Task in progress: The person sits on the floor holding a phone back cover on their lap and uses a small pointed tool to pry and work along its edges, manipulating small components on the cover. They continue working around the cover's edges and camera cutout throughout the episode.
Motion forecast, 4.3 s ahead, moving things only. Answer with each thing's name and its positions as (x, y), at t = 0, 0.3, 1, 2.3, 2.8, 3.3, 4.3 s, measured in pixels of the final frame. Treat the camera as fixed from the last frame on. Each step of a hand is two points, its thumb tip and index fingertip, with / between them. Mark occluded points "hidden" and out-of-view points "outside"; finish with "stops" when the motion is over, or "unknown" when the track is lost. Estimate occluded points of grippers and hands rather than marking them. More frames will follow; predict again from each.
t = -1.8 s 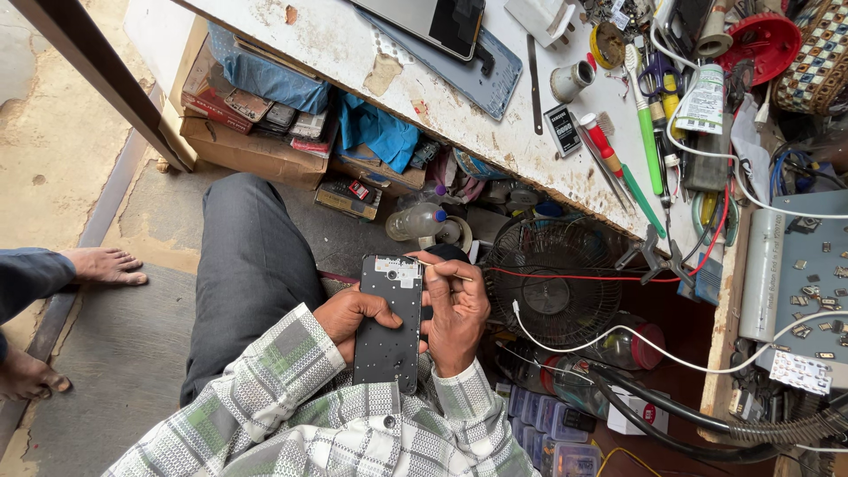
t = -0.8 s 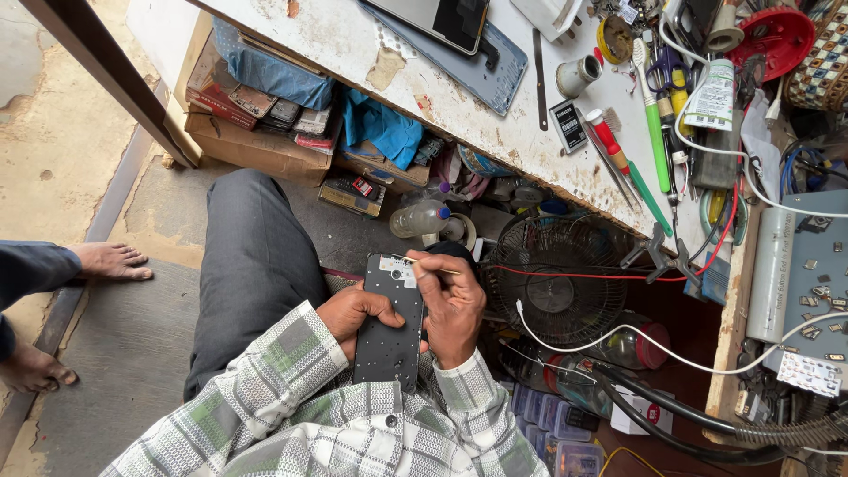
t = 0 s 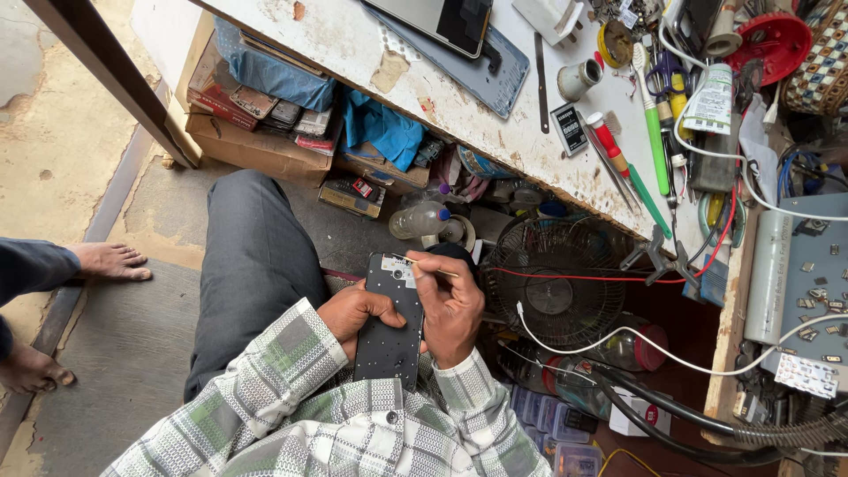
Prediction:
black phone cover with white stickers: (390, 321) (390, 321) (388, 323) (392, 328) (391, 330) (388, 328) (412, 257)
left hand: (396, 316)/(411, 295) (394, 320)/(422, 285) (392, 319)/(430, 269) (395, 331)/(430, 298) (396, 334)/(429, 300) (392, 331)/(424, 296) (431, 270)/(441, 265)
right hand: (419, 270)/(423, 262) (434, 280)/(438, 273) (455, 260)/(448, 245) (428, 273)/(430, 232) (416, 272)/(421, 229) (412, 269)/(418, 236) (422, 232)/(429, 234)

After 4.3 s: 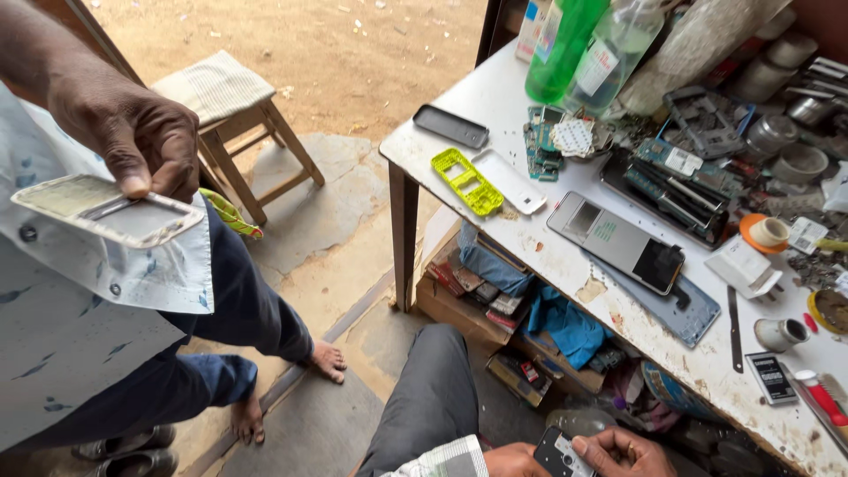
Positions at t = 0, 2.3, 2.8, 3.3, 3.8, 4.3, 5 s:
black phone cover with white stickers: (562, 458) hidden hidden hidden outside outside outside
right hand: (578, 440)/(586, 446) (565, 409)/(580, 391) (559, 409)/(579, 392) (573, 438)/(583, 411) (681, 469)/(640, 422) (583, 456)/(588, 437) (551, 429)/(557, 443)

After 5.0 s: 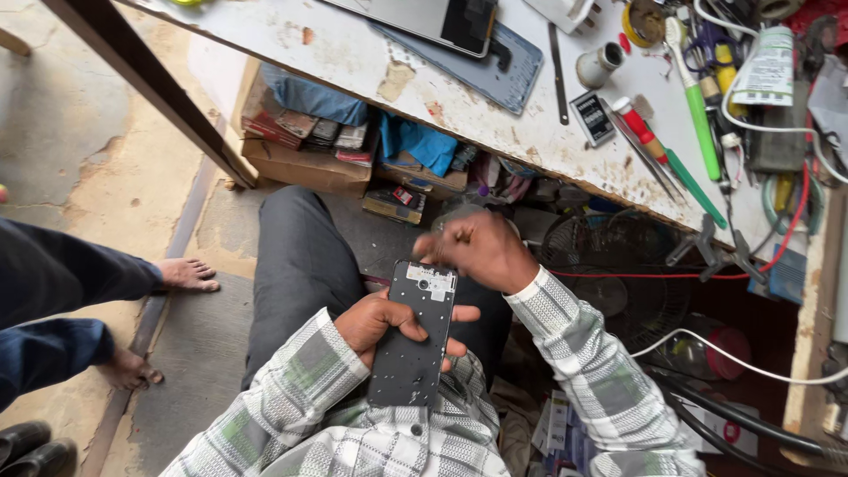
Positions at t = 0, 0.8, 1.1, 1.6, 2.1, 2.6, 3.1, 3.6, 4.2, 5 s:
black phone cover with white stickers: (412, 334) (415, 346) (420, 350) (420, 346) (424, 345) (425, 344) (427, 345) (427, 345) (428, 340) (424, 338)
thin pointed wooden pry tool: hidden (504, 245) (530, 252) (527, 271) (499, 276) (496, 277) (490, 279) (489, 281) (487, 276) (503, 274)
left hand: (415, 329)/(449, 279) (419, 334)/(473, 325) (426, 335)/(476, 325) (430, 333)/(460, 276) (430, 332)/(470, 306) (432, 333)/(478, 324) (434, 332)/(472, 318) (435, 335)/(473, 321) (432, 331)/(462, 294) (427, 327)/(464, 286)
right hand: (429, 244)/(438, 252) (468, 286)/(436, 274) (480, 291)/(473, 283) (513, 265)/(507, 246) (490, 278)/(494, 269) (486, 280)/(492, 271) (478, 280)/(484, 274) (476, 281)/(481, 274) (477, 277)/(480, 270) (489, 276)/(496, 266)

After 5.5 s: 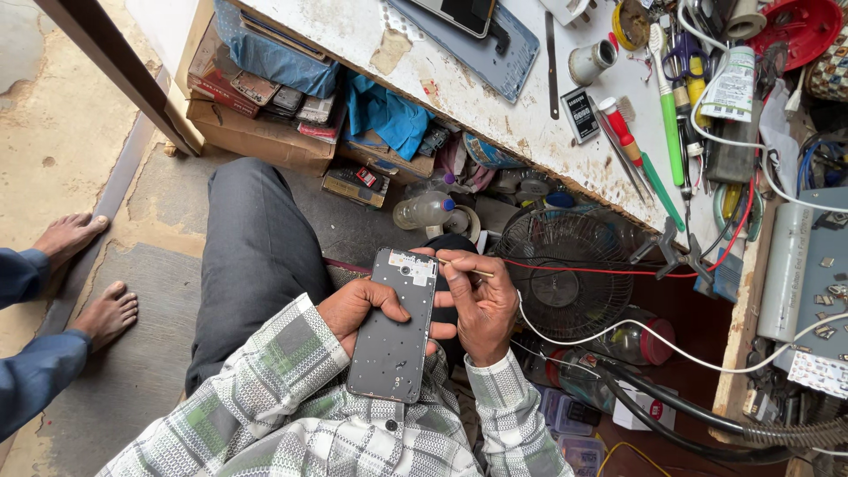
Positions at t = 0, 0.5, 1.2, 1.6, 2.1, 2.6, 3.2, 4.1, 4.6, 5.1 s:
thin pointed wooden pry tool: (462, 268) (449, 267) (445, 267) (450, 271) (455, 269) (451, 270) (459, 272) stops
left hand: (397, 312)/(440, 294) (397, 312)/(442, 298) (396, 314)/(436, 299) (394, 314)/(436, 304) (395, 314)/(436, 301) (397, 314)/(439, 300) (397, 316)/(437, 303) (399, 314)/(431, 272) (399, 314)/(435, 278) (399, 317)/(437, 294)
right hand: (452, 270)/(457, 262) (442, 271)/(442, 263) (441, 271)/(440, 265) (446, 274)/(447, 265) (442, 269)/(442, 261) (445, 272)/(447, 268) (446, 272)/(447, 266) (447, 266)/(450, 258) (450, 265)/(453, 256) (441, 269)/(445, 260)

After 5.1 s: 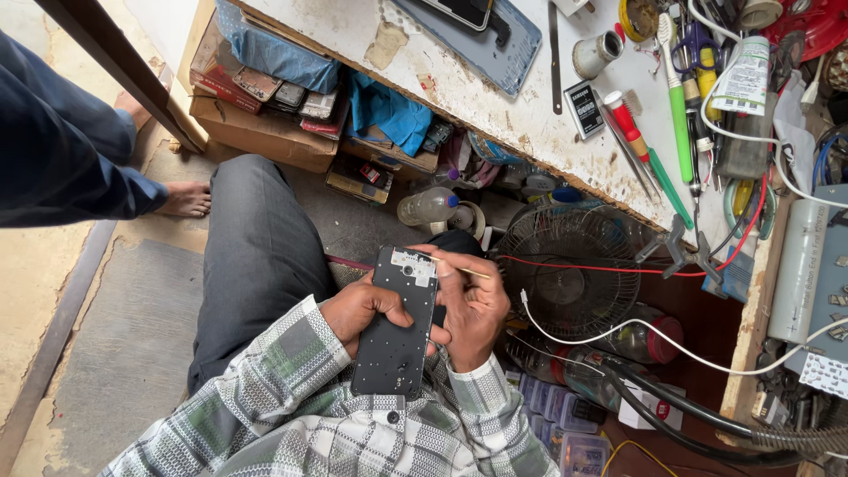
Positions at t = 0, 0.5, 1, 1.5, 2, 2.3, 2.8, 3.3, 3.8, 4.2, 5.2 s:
thin pointed wooden pry tool: (461, 268) (459, 267) (446, 265) (466, 268) (466, 270) (456, 267) (451, 266) (443, 264) (464, 274) stops
right hand: (443, 267)/(447, 258) (445, 267)/(447, 261) (436, 267)/(438, 259) (449, 268)/(454, 258) (454, 268)/(461, 260) (443, 266)/(449, 257) (444, 268)/(449, 260) (437, 268)/(439, 258) (451, 272)/(454, 262) (452, 271)/(455, 261) (458, 274)/(461, 268)

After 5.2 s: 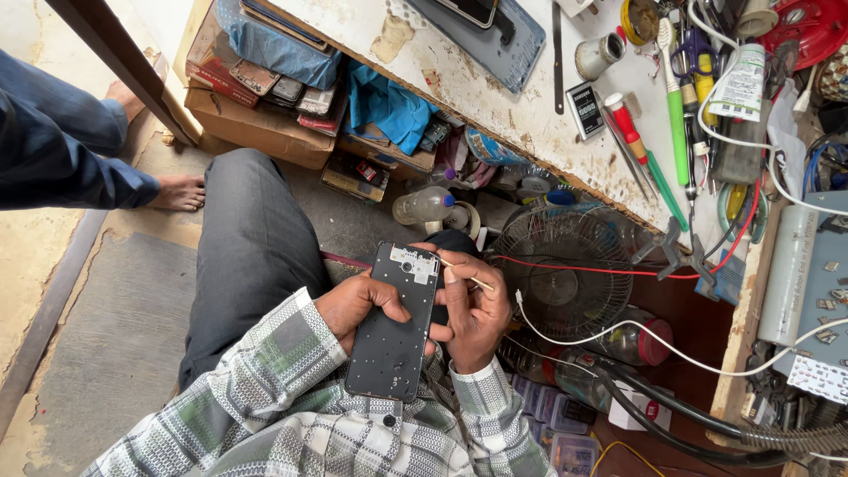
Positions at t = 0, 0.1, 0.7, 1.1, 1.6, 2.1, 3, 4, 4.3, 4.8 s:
thin pointed wooden pry tool: (465, 274) (465, 276) (462, 272) (453, 268) (459, 271) (446, 270) hidden hidden hidden (504, 254)
left hand: (397, 311)/(438, 302) (398, 311)/(438, 301) (398, 310)/(439, 300) (396, 310)/(436, 300) (397, 310)/(439, 296) (395, 309)/(434, 300) (402, 320)/(432, 274) (400, 320)/(452, 304) (404, 325)/(452, 299) (402, 323)/(448, 282)
right hand: (454, 273)/(458, 267) (453, 275)/(456, 269) (449, 270)/(451, 265) (440, 268)/(434, 261) (445, 269)/(446, 263) (435, 267)/(432, 261) (425, 260)/(418, 227) (454, 255)/(454, 229) (425, 258)/(437, 241) (504, 253)/(499, 218)

